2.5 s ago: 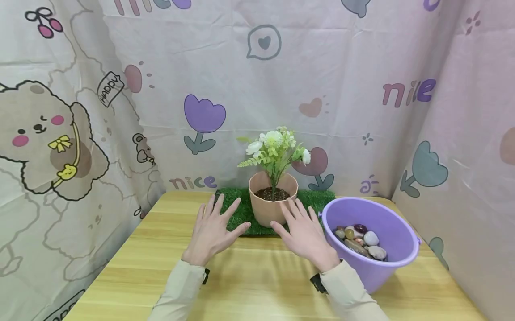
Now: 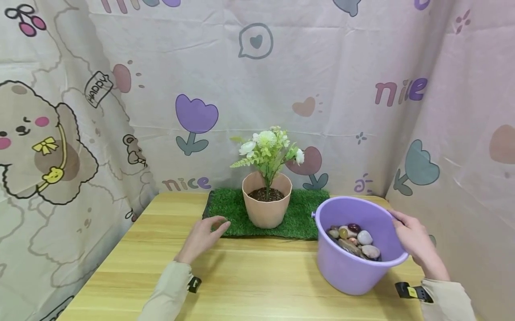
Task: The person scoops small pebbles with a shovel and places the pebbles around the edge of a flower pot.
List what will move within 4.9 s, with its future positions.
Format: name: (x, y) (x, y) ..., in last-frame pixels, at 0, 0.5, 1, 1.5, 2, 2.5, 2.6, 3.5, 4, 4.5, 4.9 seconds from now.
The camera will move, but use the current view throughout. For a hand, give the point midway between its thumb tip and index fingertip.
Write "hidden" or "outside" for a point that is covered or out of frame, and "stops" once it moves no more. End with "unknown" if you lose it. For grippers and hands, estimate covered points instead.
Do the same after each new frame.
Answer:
purple plastic bucket: (359, 244) (352, 245) (337, 248) (313, 251) (289, 250) (268, 250) stops
green shovel with yellow handle: hidden hidden (360, 227) (360, 227) (360, 227) (360, 227) (360, 227) (360, 227) (362, 233) (359, 229) (343, 218)
left hand: (224, 224) (240, 224) (233, 227) (217, 231) (208, 234) (204, 236) (203, 237) (205, 235) (206, 230) (206, 223) (215, 214)
right hand: (391, 216) (383, 216) (365, 216) (343, 216) (317, 213) (296, 211) (294, 211) (340, 229) (367, 246) (362, 241) (348, 227)

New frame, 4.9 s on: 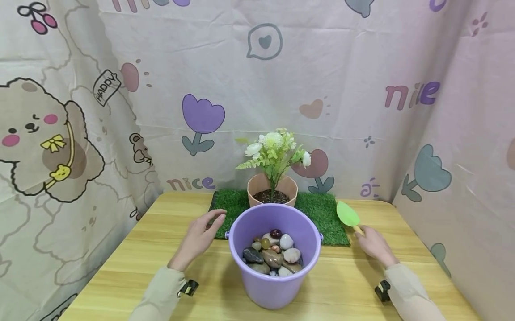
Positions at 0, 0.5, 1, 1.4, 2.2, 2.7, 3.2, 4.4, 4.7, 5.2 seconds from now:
green shovel with yellow handle: (356, 226) (348, 223) (327, 208) (315, 207) (295, 232) (290, 249) (292, 245) (294, 253) (285, 250) (284, 244)
left hand: (219, 216) (235, 218) (237, 218) stops
right hand: (354, 232) (344, 231) (328, 221) (317, 214) (303, 232) (298, 246) (294, 244) (294, 244) (286, 243) (283, 237)

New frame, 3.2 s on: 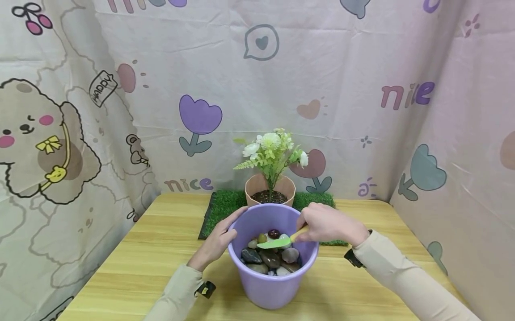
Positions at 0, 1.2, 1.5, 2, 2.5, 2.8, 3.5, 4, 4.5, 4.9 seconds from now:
green shovel with yellow handle: (290, 240) (287, 242) (280, 241) (279, 235) (286, 231) (287, 229) (284, 226) (284, 226) (286, 225) (290, 222)
small amber pebble: (262, 239) (262, 239) (259, 238) (264, 233) (270, 228) (265, 226) (258, 222) (258, 222) (259, 221) (262, 217)
small grey-beige pebble: (253, 244) (253, 244) (255, 242) (255, 234) (261, 230) (257, 229) (249, 224) (249, 224) (250, 222) (253, 219)
right hand: (292, 243) (292, 244) (284, 243) (281, 237) (286, 232) (286, 231) (288, 228) (288, 228) (291, 228) (294, 225)

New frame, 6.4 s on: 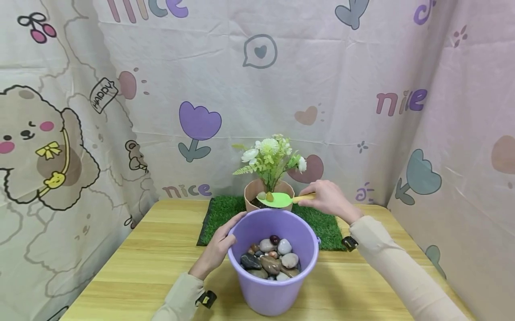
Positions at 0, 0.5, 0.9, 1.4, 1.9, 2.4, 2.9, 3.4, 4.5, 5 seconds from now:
green shovel with yellow handle: (292, 201) (286, 199) (282, 200) (280, 198) (280, 198) (285, 201) (288, 207) (291, 227) (288, 245) (287, 247)
right hand: (294, 202) (285, 202) (280, 203) (280, 202) (281, 202) (287, 205) (293, 210) (294, 229) (295, 245) (291, 245)

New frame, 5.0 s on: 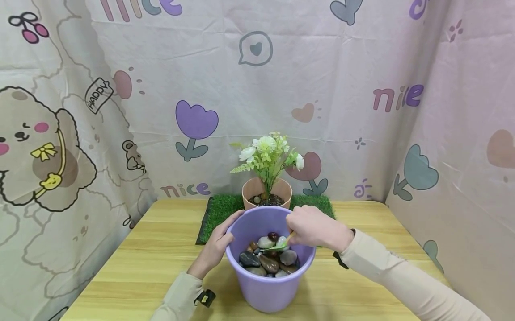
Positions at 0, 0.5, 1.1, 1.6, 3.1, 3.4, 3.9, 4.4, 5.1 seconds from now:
green shovel with yellow handle: (285, 244) (279, 238) (278, 236) (280, 238) (281, 229) (280, 229) (280, 226) (286, 218) (289, 199)
large oval grey-beige pebble: (266, 243) (257, 237) (255, 232) (261, 235) (253, 233) (250, 231) (249, 225) (258, 216) (263, 195)
right hand: (288, 243) (282, 241) (282, 239) (282, 240) (283, 231) (283, 230) (283, 229) (291, 220) (292, 203)

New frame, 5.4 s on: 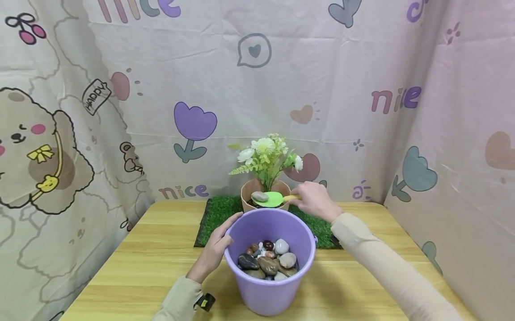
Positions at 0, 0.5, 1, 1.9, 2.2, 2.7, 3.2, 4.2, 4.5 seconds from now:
green shovel with yellow handle: (282, 200) (275, 199) (274, 201) (288, 196) (287, 196) (286, 200) (293, 201) (290, 242) (294, 249)
right hand: (284, 203) (276, 201) (275, 201) (288, 199) (289, 201) (290, 207) (298, 209) (297, 244) (301, 250)

